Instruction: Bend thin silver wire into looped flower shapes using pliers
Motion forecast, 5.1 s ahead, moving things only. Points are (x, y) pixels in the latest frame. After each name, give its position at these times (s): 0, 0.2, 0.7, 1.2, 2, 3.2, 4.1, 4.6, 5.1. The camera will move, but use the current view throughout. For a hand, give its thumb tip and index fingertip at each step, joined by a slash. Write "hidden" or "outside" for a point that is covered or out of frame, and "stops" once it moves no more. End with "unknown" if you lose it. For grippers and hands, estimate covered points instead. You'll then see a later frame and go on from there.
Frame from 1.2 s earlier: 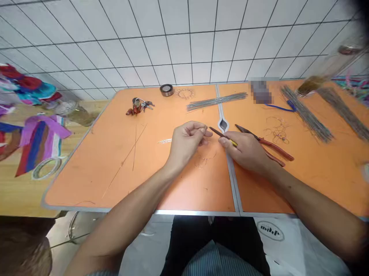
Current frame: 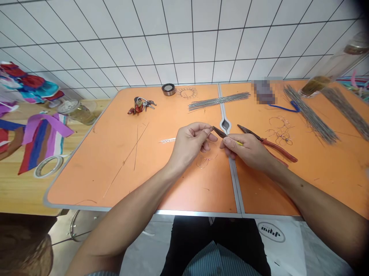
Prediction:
yellow-handled small pliers: (229, 139) (230, 139) (230, 139) (230, 141) (228, 142) hidden (244, 161) stops
left hand: (213, 129)/(214, 132) (213, 129)/(214, 132) (214, 129)/(214, 133) (215, 132)/(215, 135) (212, 132)/(212, 136) (209, 129)/(205, 131) (201, 135)/(201, 131) (207, 134)/(204, 137) (208, 130)/(203, 134)
right hand: (222, 138)/(224, 151) (222, 138)/(224, 152) (222, 138)/(225, 152) (223, 140)/(230, 154) (221, 140)/(238, 152) (216, 144)/(210, 147) (227, 130)/(229, 129) (219, 141)/(221, 142) (214, 146)/(221, 145)

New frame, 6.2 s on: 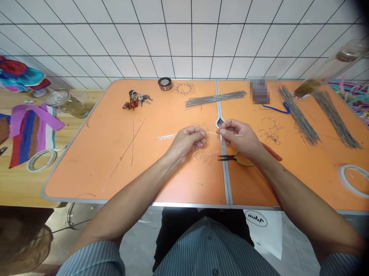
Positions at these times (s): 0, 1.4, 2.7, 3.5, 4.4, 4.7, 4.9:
looped silver wire flower: (205, 153) (206, 158) (209, 169) (209, 167) (212, 158) stops
left hand: (208, 133)/(204, 137) (212, 139)/(211, 142) (222, 144)/(218, 149) (217, 141)/(215, 147) (211, 132)/(209, 137) stops
right hand: (217, 131)/(222, 131) (221, 133)/(223, 133) (216, 137)/(220, 133) (214, 136)/(216, 134) (211, 143)/(211, 145) stops

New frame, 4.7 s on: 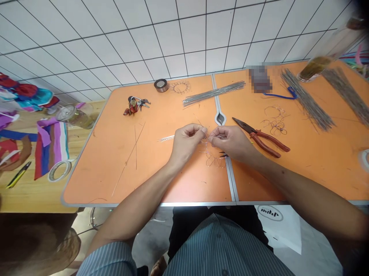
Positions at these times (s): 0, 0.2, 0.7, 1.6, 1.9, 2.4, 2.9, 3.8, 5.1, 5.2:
red-handled long-nose pliers: (257, 134) (257, 134) (257, 134) (257, 134) (257, 134) (257, 134) (257, 134) (257, 134) (235, 138) (231, 140)
looped silver wire flower: (213, 155) (212, 155) (211, 154) (212, 154) (213, 154) (212, 154) (210, 154) (208, 150) (199, 141) (199, 141)
left hand: (208, 128)/(206, 135) (206, 127)/(206, 134) (202, 124)/(200, 131) (206, 124)/(204, 131) (208, 125)/(205, 131) (205, 124)/(202, 132) (205, 123)/(202, 132) (196, 123)/(196, 129) (179, 112)/(179, 120) (179, 111)/(179, 119)
right hand: (209, 141)/(211, 143) (209, 140)/(211, 142) (206, 142)/(208, 142) (209, 139)/(211, 141) (210, 140)/(213, 142) (208, 139)/(211, 140) (210, 137)/(210, 138) (241, 130)/(241, 118) (236, 145)/(237, 148) (236, 146)/(232, 147)

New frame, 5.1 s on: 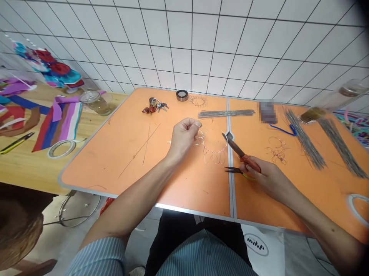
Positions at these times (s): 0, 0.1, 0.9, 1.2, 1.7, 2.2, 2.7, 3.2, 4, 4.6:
red-handled long-nose pliers: (243, 157) (239, 158) (232, 155) stops
right hand: (243, 163)/(242, 167) (242, 165)/(236, 165) (237, 159)/(230, 154) (234, 159)/(228, 155) (234, 159)/(228, 157) (234, 159)/(227, 156) (234, 158)/(227, 160) (233, 159)/(225, 158) (231, 159)/(227, 163) (230, 160)/(229, 167)

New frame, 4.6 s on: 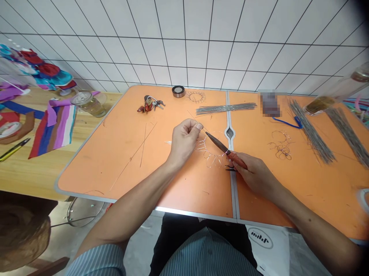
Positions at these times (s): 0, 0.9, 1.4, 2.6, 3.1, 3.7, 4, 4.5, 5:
right hand: (231, 159)/(231, 166) (231, 159)/(226, 161) (230, 160)/(226, 161) (228, 160)/(223, 157) (228, 160)/(227, 164) (228, 161)/(225, 162) (227, 162)/(226, 165) (226, 159)/(236, 169) (227, 157)/(232, 164)

